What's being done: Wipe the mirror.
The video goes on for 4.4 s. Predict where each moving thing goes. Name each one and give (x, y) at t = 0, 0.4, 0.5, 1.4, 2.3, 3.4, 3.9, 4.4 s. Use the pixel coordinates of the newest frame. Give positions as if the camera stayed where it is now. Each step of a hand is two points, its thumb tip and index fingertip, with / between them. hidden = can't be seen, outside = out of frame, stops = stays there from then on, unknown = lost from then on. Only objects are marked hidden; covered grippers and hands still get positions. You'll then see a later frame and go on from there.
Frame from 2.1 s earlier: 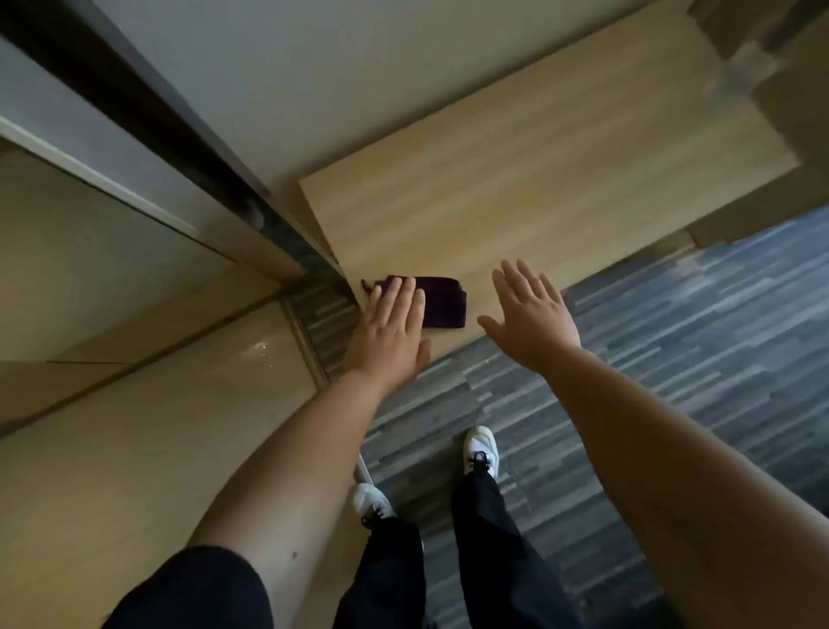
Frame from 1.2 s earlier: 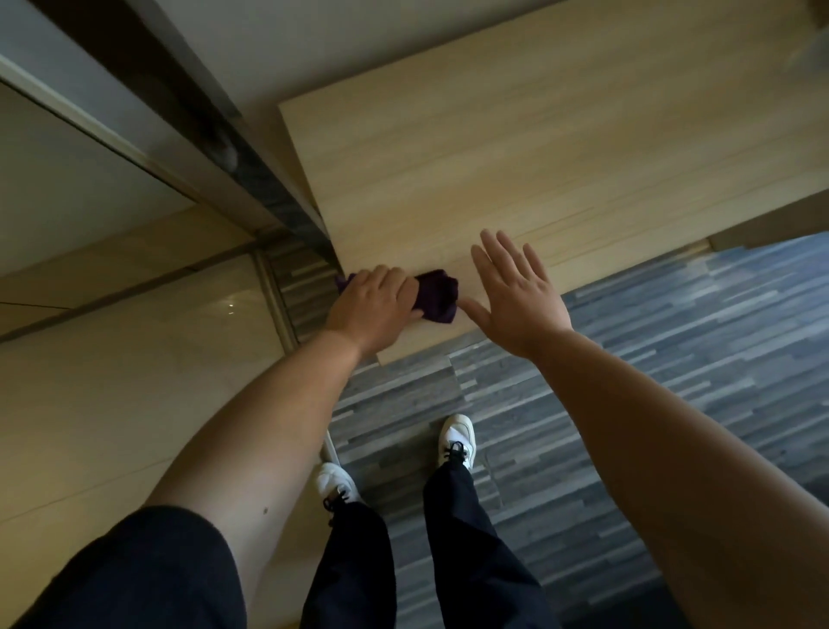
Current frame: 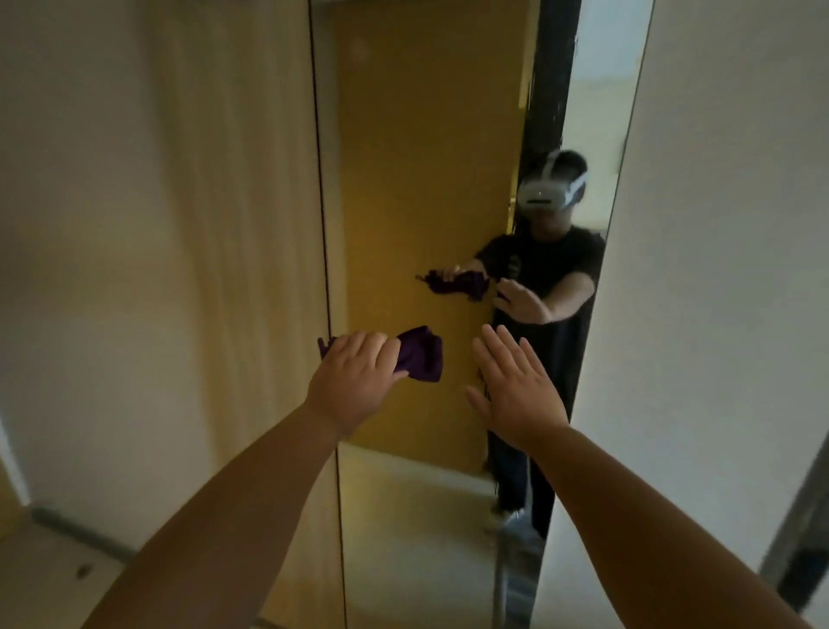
dark purple cloth: (392, 354) (385, 191) (389, 166) (371, 72) (363, 87) outside (433, 70) (426, 192)
left hand: (403, 367)/(384, 346) (394, 205)/(376, 187) (398, 179)/(380, 158) (376, 79)/(361, 60) (374, 101)/(372, 62) outside (448, 87)/(448, 43) (443, 199)/(449, 177)
right hand: (464, 383)/(473, 334) (455, 223)/(467, 182) (459, 188)/(473, 146) (451, 89)/(485, 38) (456, 92)/(485, 43) (508, 81)/(532, 41) (511, 83)/(530, 45) (551, 76)/(573, 41)

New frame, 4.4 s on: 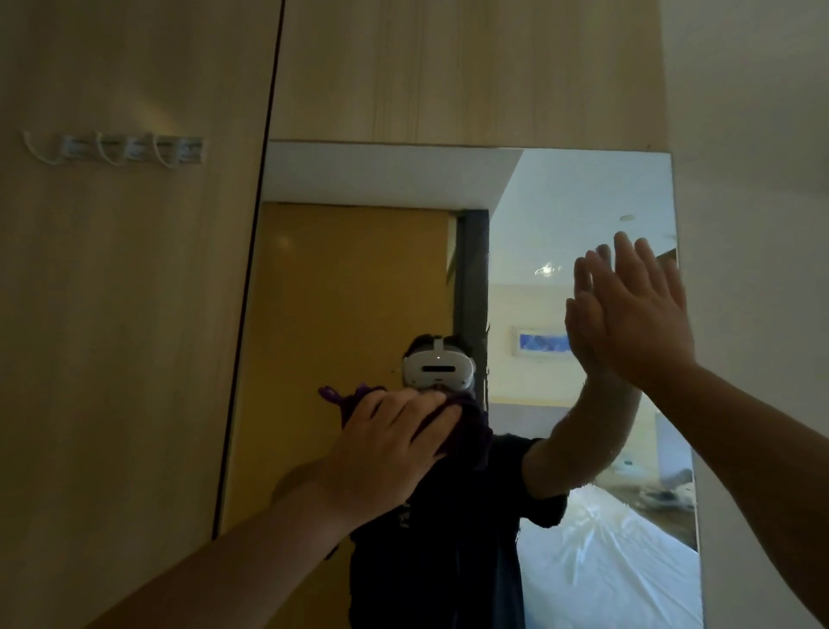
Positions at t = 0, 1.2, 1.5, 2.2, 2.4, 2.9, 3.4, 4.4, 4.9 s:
dark purple cloth: (417, 428) (502, 392) (498, 436) (577, 165) (584, 242) (575, 469) (622, 171) (586, 502) (277, 502)
left hand: (443, 438)/(450, 404) (527, 414)/(529, 375) (523, 449)/(529, 416) (601, 164)/(589, 143) (606, 254)/(605, 223) (593, 477)/(605, 449) (645, 174)/(638, 140) (596, 498)/(624, 478) (296, 514)/(292, 474)
right hand: (587, 291)/(595, 257) (596, 303)/(594, 267) (630, 303)/(633, 267) (636, 324)/(640, 279) (661, 321)/(654, 282) (699, 324)/(711, 287) (697, 330)/(718, 288) (727, 367)/(706, 337) (427, 512)/(434, 450)

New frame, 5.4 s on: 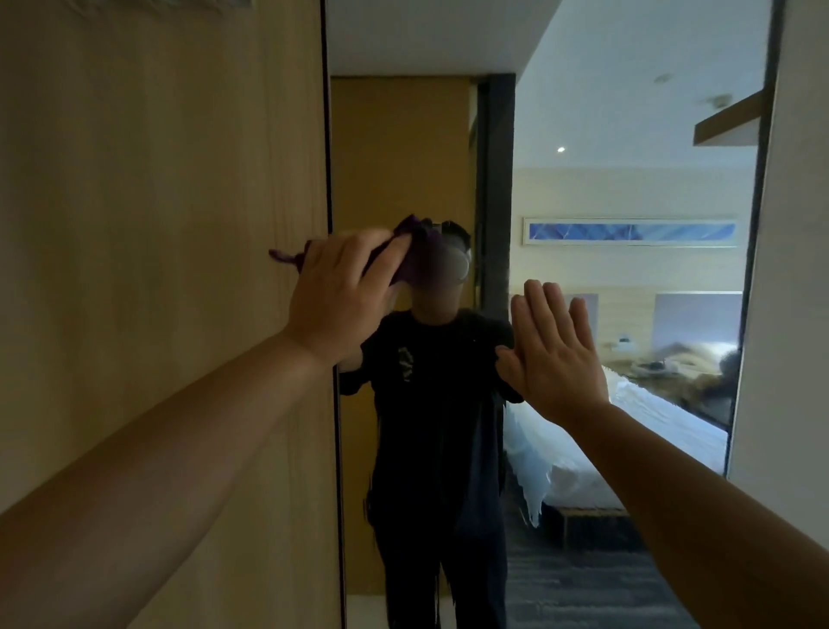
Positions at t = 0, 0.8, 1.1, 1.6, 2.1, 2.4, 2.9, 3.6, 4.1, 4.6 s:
dark purple cloth: (380, 258) (395, 490) (408, 411) (480, 310) (463, 483) (493, 346) (563, 281) (590, 349) (623, 337) (600, 449)
left hand: (395, 263)/(397, 230) (405, 494)/(420, 481) (420, 414)/(430, 392) (497, 318)/(501, 287) (474, 491)/(495, 471) (507, 349)/(512, 319) (580, 289)/(584, 262) (607, 355)/(609, 326) (635, 341)/(646, 313) (608, 458)/(637, 434)
right hand: (504, 343)/(525, 295) (504, 344)/(527, 293) (546, 336)/(564, 283) (592, 326)/(609, 280) (608, 321)/(627, 273) (638, 318)/(657, 277) (640, 323)/(660, 278) (689, 334)/(704, 288) (704, 328)/(709, 286) (775, 307)/(794, 265)

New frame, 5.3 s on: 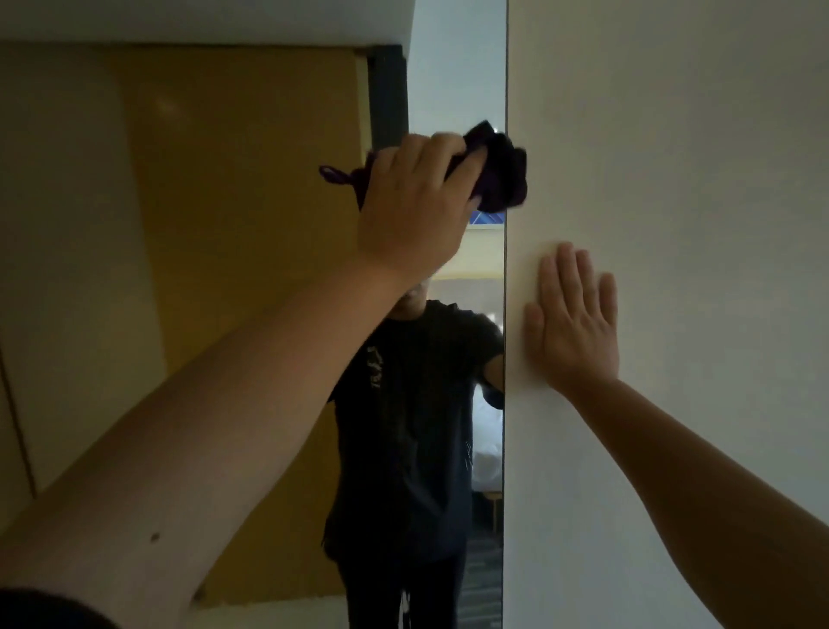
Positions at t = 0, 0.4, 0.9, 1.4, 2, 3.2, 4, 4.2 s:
dark purple cloth: (446, 174) (453, 526) (357, 470) (63, 568) (53, 417) (188, 415) (220, 575) (249, 431)
left hand: (471, 192)/(472, 152) (470, 534)/(487, 517) (372, 480)/(383, 452) (76, 563)/(99, 529) (82, 423)/(72, 392) (192, 421)/(201, 395) (243, 577)/(245, 557) (263, 435)/(269, 410)
right hand: (535, 301)/(557, 254) (536, 302)/(556, 255) (509, 330)/(531, 281) (243, 542)/(247, 465) (229, 513)/(242, 458) (311, 503)/(319, 447) (361, 523)/(366, 466) (396, 517)/(403, 467)

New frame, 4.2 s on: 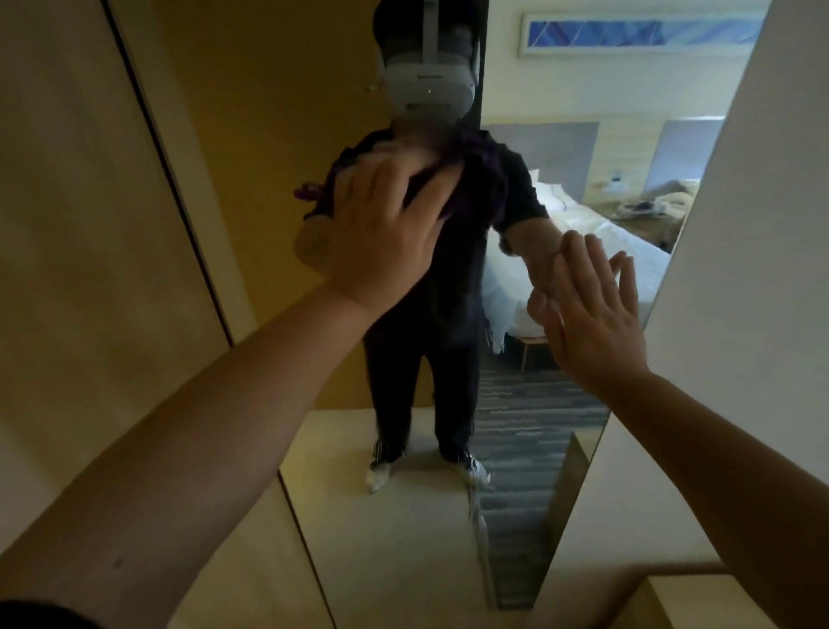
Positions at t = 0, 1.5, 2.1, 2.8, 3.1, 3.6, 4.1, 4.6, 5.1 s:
dark purple cloth: (421, 188) (526, 273) (506, 383) (631, 162) (598, 339) (560, 433) (428, 371) (258, 390) (265, 394)
left hand: (435, 194)/(446, 162) (531, 273)/(553, 254) (520, 383)/(535, 367) (643, 170)/(665, 142) (608, 341)/(626, 327) (573, 440)/(590, 428) (436, 368)/(457, 344) (269, 389)/(281, 366) (272, 394)/(281, 372)
right hand: (547, 298)/(562, 249) (614, 301)/(620, 250) (650, 317)/(652, 259) (688, 264)/(714, 213) (689, 264)/(712, 215) (699, 271)/(712, 218) (615, 340)/(622, 268) (433, 393)/(441, 333) (405, 409)/(408, 355)

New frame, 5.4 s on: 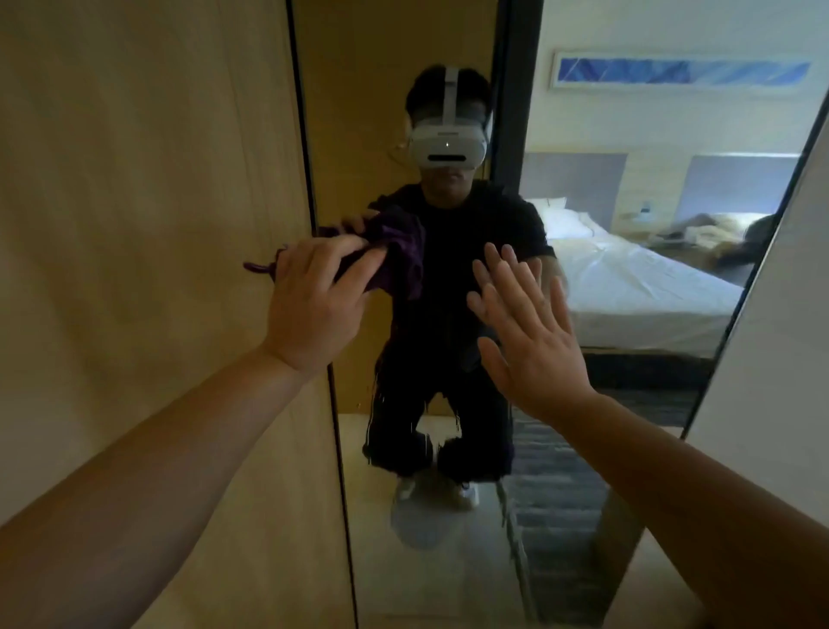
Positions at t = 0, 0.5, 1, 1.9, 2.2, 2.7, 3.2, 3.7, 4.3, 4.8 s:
dark purple cloth: (356, 259) (351, 362) (387, 253) (380, 464) (399, 396) (464, 274) (455, 465) (476, 399) (549, 390) (540, 437)
left hand: (361, 268)/(373, 240) (370, 371)/(368, 337) (406, 263)/(408, 227) (392, 468)/(405, 456) (410, 398)/(416, 385) (479, 288)/(487, 256) (466, 471)/(481, 458) (490, 405)/(495, 385) (556, 390)/(574, 372) (546, 440)/(569, 426)
right hand: (484, 331)/(488, 275) (475, 362)/(490, 318) (472, 347)/(491, 301) (524, 370)/(554, 323) (526, 365)/(555, 322) (533, 372)/(551, 326) (573, 382)/(596, 339) (611, 368)/(634, 323) (627, 374)/(636, 333) (729, 358)/(748, 315)

